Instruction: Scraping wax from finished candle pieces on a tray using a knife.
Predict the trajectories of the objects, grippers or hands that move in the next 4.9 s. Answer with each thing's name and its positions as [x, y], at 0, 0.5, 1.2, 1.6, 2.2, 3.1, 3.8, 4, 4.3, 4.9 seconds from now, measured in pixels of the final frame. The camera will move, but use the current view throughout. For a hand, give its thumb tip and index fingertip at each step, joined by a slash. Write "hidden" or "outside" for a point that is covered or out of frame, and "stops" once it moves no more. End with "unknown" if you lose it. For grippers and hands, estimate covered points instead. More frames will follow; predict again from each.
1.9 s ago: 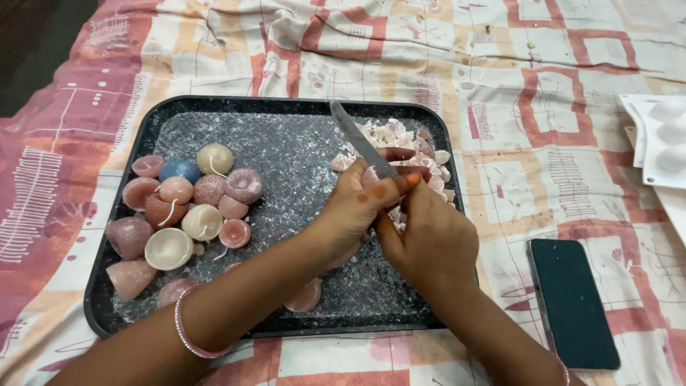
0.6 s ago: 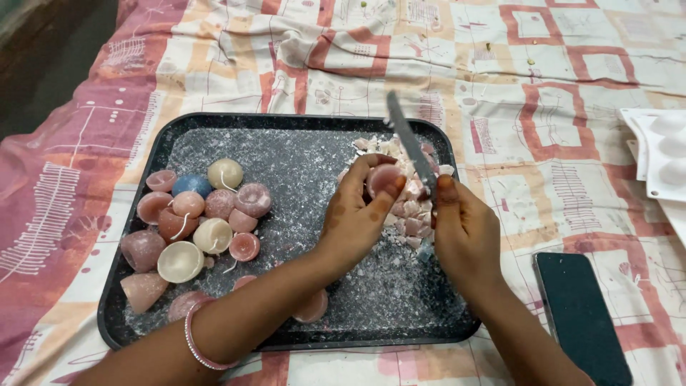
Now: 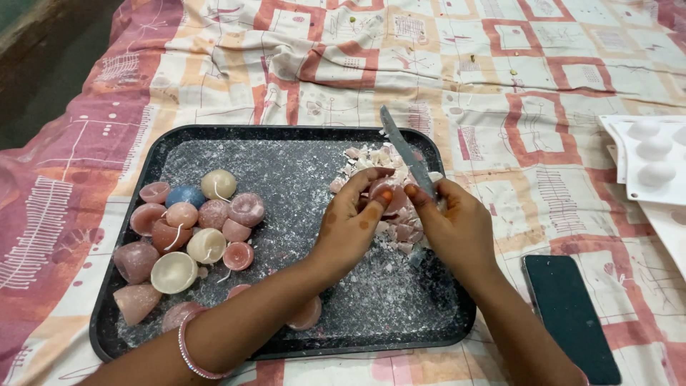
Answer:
knife with pale handle: [418, 174] [425, 175] [447, 167] [404, 181] [392, 200] [387, 198] [371, 204] [361, 206] [350, 198] [348, 199]
pink cup-shaped candle piece: [387, 195] [395, 201] [397, 213] [374, 213] [374, 219] [376, 221] [365, 226] [361, 232] [356, 228] [355, 229]
left hand: [384, 201]/[390, 173] [392, 213]/[398, 182] [397, 220]/[405, 201] [369, 180]/[386, 198] [364, 197]/[382, 200] [369, 207]/[389, 208] [348, 160]/[388, 182] [364, 176]/[370, 206] [354, 171]/[357, 205] [339, 160]/[345, 205]
right hand: [409, 190]/[424, 205] [414, 198]/[413, 192] [432, 183]/[434, 193] [420, 195]/[414, 206] [369, 241]/[404, 223] [367, 239]/[401, 228] [356, 246]/[383, 233] [351, 253]/[377, 229] [348, 249]/[372, 229] [346, 246]/[369, 234]

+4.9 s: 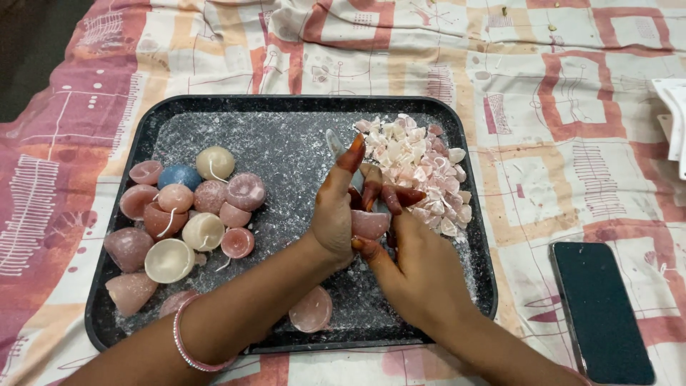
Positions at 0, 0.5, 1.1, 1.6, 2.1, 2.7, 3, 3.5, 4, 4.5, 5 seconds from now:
knife with pale handle: [362, 188] [376, 199] [424, 163] [365, 202] [441, 146] [477, 140] [396, 174] [389, 178] [393, 172] [403, 168] [366, 199]
pink cup-shaped candle piece: [370, 223] [371, 218] [415, 187] [361, 222] [427, 171] [453, 160] [389, 191] [382, 194] [386, 193] [393, 186] [366, 217]
left hand: [352, 143]/[359, 196] [362, 149]/[376, 185] [331, 135]/[379, 131] [323, 130]/[393, 141] [336, 128]/[400, 142] [349, 138]/[398, 141] [347, 140]/[397, 142] [344, 142]/[403, 146] [350, 144]/[393, 156] [350, 148]/[373, 160] [347, 142]/[378, 152]
right hand: [359, 243]/[386, 227] [361, 235]/[394, 227] [398, 207]/[433, 189] [353, 249]/[386, 221] [416, 192]/[414, 176] [436, 178]/[456, 164] [392, 206]/[417, 185] [377, 222]/[401, 195] [380, 226]/[404, 185] [385, 216]/[414, 196] [366, 251]/[395, 218]

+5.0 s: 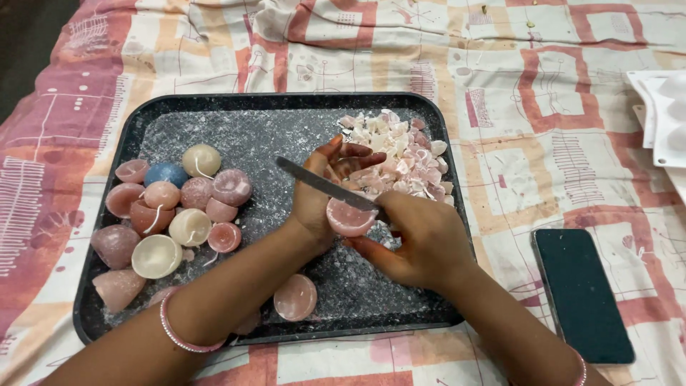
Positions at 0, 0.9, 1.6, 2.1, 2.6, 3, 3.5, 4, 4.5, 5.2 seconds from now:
knife with pale handle: [350, 198] [397, 145] [405, 168] [385, 176] [380, 172] [379, 174] [392, 165] [421, 149] [429, 154] [429, 153]
pink cup-shaped candle piece: [350, 216] [395, 170] [391, 179] [379, 192] [372, 192] [380, 198] [375, 181] [373, 171] [377, 188] [390, 180]
left hand: [333, 144]/[363, 154] [337, 142]/[372, 149] [384, 180]/[396, 158] [403, 206]/[395, 175] [397, 200]/[391, 180] [393, 193]/[391, 176] [388, 185]/[385, 164] [373, 157]/[388, 158] [367, 154]/[391, 176] [385, 164]/[385, 167]
right hand: [351, 248]/[378, 216] [409, 178]/[393, 207] [387, 203]/[410, 194] [381, 220]/[408, 206] [381, 224]/[404, 193] [376, 224]/[386, 209] [387, 207]/[382, 216] [431, 164]/[431, 187] [445, 156]/[440, 184] [441, 165]/[436, 164]

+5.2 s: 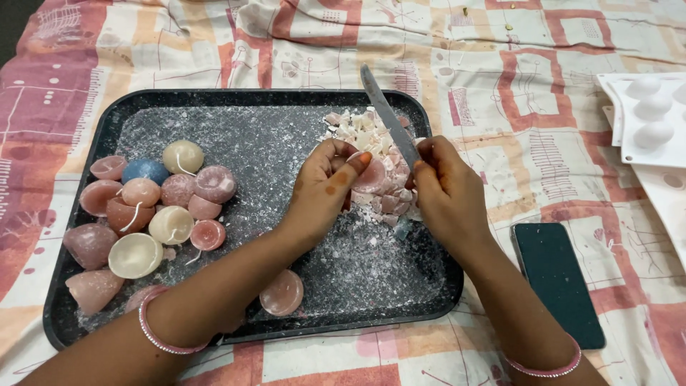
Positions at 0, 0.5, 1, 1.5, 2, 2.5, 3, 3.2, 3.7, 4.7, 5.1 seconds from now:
knife with pale handle: [406, 146] [376, 161] [373, 162] [368, 167] [361, 169] [375, 194] [351, 173] [351, 170] [356, 168] [381, 150] [366, 166]
pink cup-shaped candle piece: [368, 173] [358, 176] [356, 183] [359, 191] [356, 194] [367, 215] [358, 197] [360, 201] [349, 190] [341, 181] [345, 178]
left hand: [363, 156]/[362, 160] [345, 158]/[361, 159] [349, 165]/[370, 165] [354, 177]/[377, 188] [312, 133]/[366, 148] [367, 142]/[384, 158] [375, 137]/[374, 161] [366, 129]/[368, 157] [360, 136]/[375, 135] [367, 168]/[376, 128] [368, 180]/[382, 116]
right hand: [417, 158]/[413, 157] [355, 202]/[390, 166] [351, 207]/[389, 192] [350, 211]/[387, 201] [346, 225]/[369, 195] [362, 239]/[392, 220] [350, 220]/[376, 199] [351, 222]/[366, 200] [371, 199]/[379, 225] [396, 173]/[381, 203] [369, 191]/[371, 215]

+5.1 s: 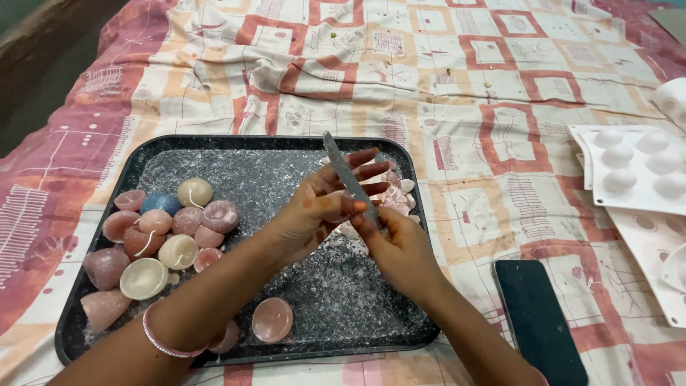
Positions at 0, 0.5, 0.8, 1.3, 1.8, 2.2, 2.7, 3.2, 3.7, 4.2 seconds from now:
knife with pale handle: [359, 195] [359, 200] [365, 196] [356, 205] [342, 195] [337, 193] [346, 200] [338, 196] [341, 201] [365, 210]
pink cup-shaped candle piece: [339, 204] [342, 209] [354, 215] [344, 231] hidden hidden hidden hidden [355, 218] [342, 188]
left hand: [357, 204]/[371, 154] [365, 223]/[370, 147] [371, 211]/[376, 166] [365, 217]/[383, 200] [361, 220]/[362, 214] [358, 217]/[358, 210] [352, 219]/[367, 201] [354, 215]/[352, 205] [357, 203]/[363, 193] [345, 176]/[351, 179]
right hand: [361, 216]/[364, 239] [343, 244]/[374, 232] [344, 240]/[374, 229] [340, 251]/[371, 228] [340, 254]/[368, 231] [341, 251]/[363, 234] [338, 247]/[361, 246] [342, 248]/[361, 246] [361, 231]/[352, 246] [388, 204]/[377, 248]

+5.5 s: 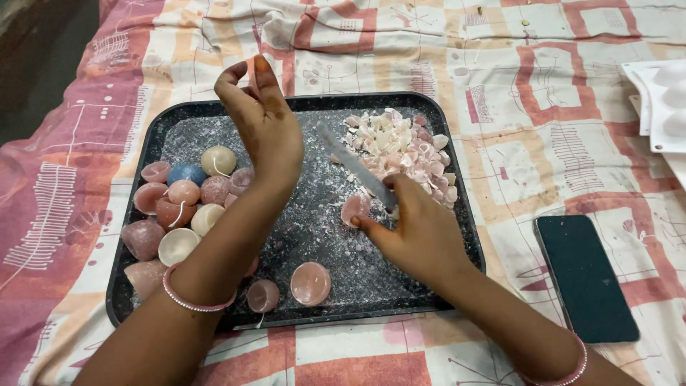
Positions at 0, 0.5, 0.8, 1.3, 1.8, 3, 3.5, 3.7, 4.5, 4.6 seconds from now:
knife with pale handle: [378, 190] [382, 189] [411, 153] [363, 194] [374, 195] [350, 203] [344, 210] stops
pink cup-shaped candle piece: [252, 75] [275, 90] [308, 115] [280, 153] [327, 187] [326, 189] [327, 199] stops
broken pink wax half: [356, 209] [373, 202] [370, 213] [370, 213] [373, 210] [385, 194] stops
left hand: [266, 64]/[250, 69] [261, 74]/[264, 73] [334, 92]/[321, 100] [298, 168]/[290, 156] [326, 198]/[321, 163] [323, 204]/[314, 186] [362, 119]/[322, 97] [378, 119]/[329, 102] [374, 126]/[328, 101] [372, 126]/[328, 103]
right hand: [361, 219]/[390, 183] [365, 212]/[390, 190] [422, 167]/[415, 177] [384, 210]/[383, 199] [377, 232]/[380, 195] [364, 239]/[371, 227] [359, 250]/[369, 247] stops

